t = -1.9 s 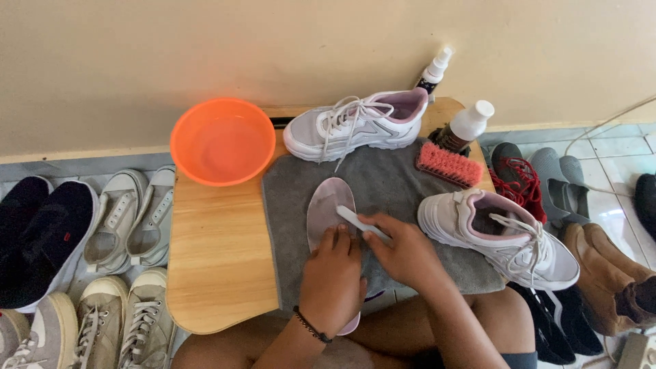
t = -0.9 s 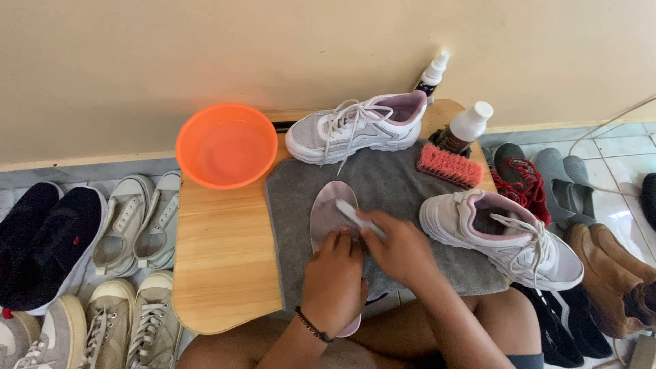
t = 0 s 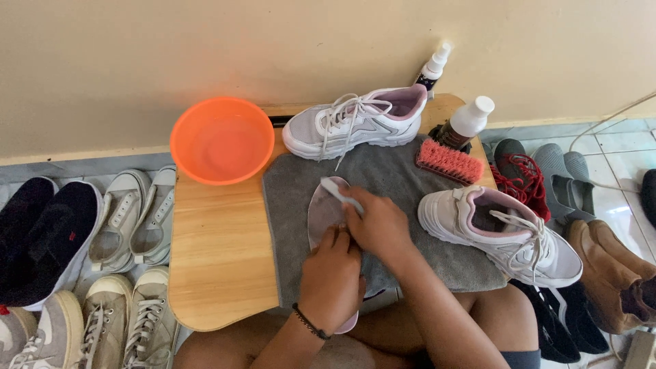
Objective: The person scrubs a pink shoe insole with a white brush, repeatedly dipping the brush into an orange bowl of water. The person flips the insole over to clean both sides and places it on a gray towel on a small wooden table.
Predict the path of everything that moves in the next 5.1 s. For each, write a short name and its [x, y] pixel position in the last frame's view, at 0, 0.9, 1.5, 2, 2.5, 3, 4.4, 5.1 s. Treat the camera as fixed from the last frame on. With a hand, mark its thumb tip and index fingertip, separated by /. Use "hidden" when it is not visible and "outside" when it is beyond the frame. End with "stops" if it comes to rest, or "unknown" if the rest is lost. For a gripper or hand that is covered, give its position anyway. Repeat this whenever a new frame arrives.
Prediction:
small white brush: [342, 196] [322, 167] [248, 139] [349, 212] [351, 193] [338, 205] [335, 213] [351, 198]
left hand: [356, 277]/[356, 242] [359, 275]/[354, 235] [363, 273]/[351, 236] [373, 282]/[355, 235] [364, 271]/[356, 238] [363, 273]/[356, 238] [366, 281]/[360, 239] [367, 277]/[359, 238]
right hand: [351, 209]/[347, 194] [333, 185]/[326, 165] [262, 140]/[257, 137] [358, 223]/[347, 208] [358, 203]/[352, 189] [350, 217]/[339, 202] [346, 226]/[334, 210] [363, 212]/[354, 192]

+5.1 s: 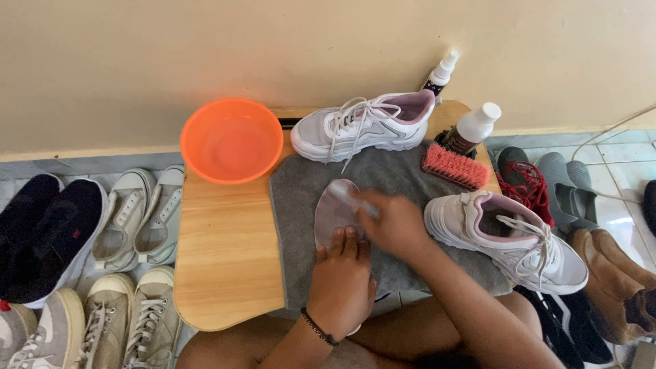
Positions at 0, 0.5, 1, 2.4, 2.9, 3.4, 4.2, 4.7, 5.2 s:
pink shoe insole: [333, 221] [335, 221] [335, 221] [336, 220] [352, 207] [342, 213] [335, 222] stops
small white brush: [355, 201] [359, 197] [358, 197] [359, 200] [396, 207] [411, 222] [353, 225] [394, 224] [393, 224]
left hand: [369, 280]/[362, 241] [369, 278]/[360, 243] [370, 276]/[361, 241] [363, 274]/[360, 240] [344, 262]/[367, 235] [322, 246]/[316, 217] [327, 246]/[328, 225] [327, 250]/[319, 230] [329, 250]/[315, 228]
right hand: [366, 215]/[357, 195] [364, 206]/[359, 191] [365, 206]/[360, 191] [366, 211]/[362, 196] [401, 225]/[396, 199] [417, 242]/[408, 214] [367, 248]/[356, 225] [398, 237]/[394, 218] [398, 237]/[392, 215]

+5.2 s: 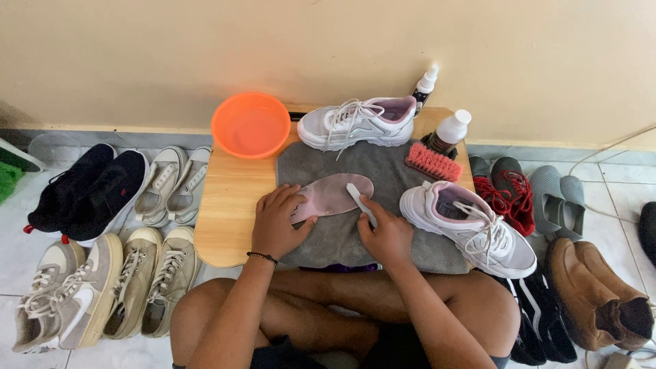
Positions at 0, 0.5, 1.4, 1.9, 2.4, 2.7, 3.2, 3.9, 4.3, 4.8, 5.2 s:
small white brush: [362, 205] [360, 202] [362, 198] [337, 200] [347, 183] [351, 186] [335, 191] [356, 217] [330, 190] [336, 215] [331, 204]
right hand: [365, 216]/[361, 198] [364, 216]/[360, 195] [368, 213]/[366, 199] [346, 215]/[340, 202] [352, 197]/[351, 187] [355, 200]/[352, 188] [344, 204]/[340, 190] [360, 233]/[357, 213] [336, 206]/[333, 190] [345, 229]/[339, 214] [338, 221]/[333, 206]

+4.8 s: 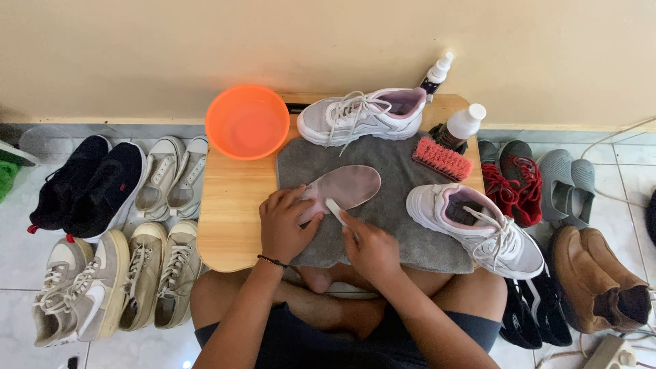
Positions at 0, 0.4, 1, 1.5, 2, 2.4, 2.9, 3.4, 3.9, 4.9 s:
small white brush: [339, 216] [333, 205] [326, 191] [318, 184] [336, 199] [357, 213] [348, 189] [350, 183] [364, 218] [328, 180]
right hand: [348, 231]/[343, 214] [341, 223]/[336, 207] [335, 207]/[331, 194] [325, 201]/[321, 187] [344, 217]/[339, 202] [364, 230]/[359, 213] [355, 205]/[352, 189] [355, 197]/[352, 183] [370, 233]/[365, 215] [335, 194]/[330, 182]

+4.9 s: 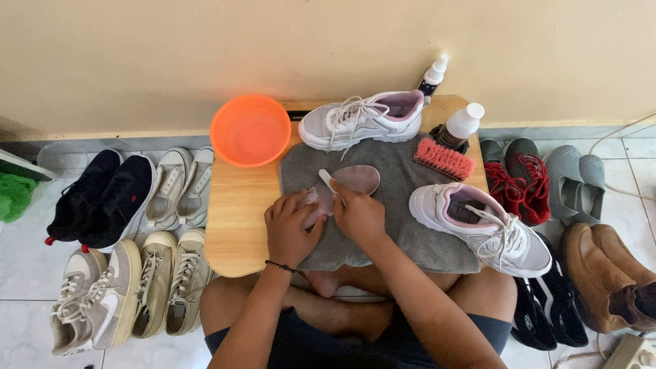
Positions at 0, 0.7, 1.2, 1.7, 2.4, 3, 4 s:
small white brush: [331, 184] [346, 186] [354, 205] [365, 213] [370, 206] [368, 200] [348, 192]
right hand: [338, 199]/[333, 186] [352, 199]/[348, 184] [363, 224]/[356, 206] [374, 231]/[368, 213] [379, 225]/[374, 207] [373, 218]/[370, 199] [356, 207]/[353, 194]

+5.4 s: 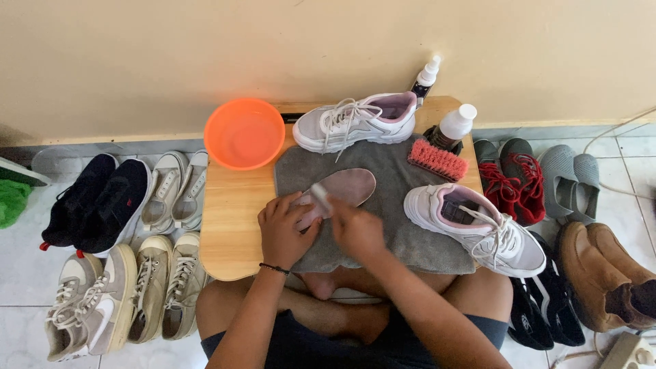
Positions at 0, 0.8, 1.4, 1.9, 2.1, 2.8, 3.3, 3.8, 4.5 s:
small white brush: [325, 201] [343, 194] [339, 198] [351, 194] [331, 209] [341, 211] [364, 202] [347, 209] [351, 211]
right hand: [334, 215]/[329, 202] [350, 210]/[348, 195] [346, 213]/[340, 198] [358, 208]/[356, 194] [340, 225]/[335, 212] [350, 227]/[345, 213] [370, 215]/[367, 201] [355, 228]/[353, 215] [357, 227]/[353, 213]

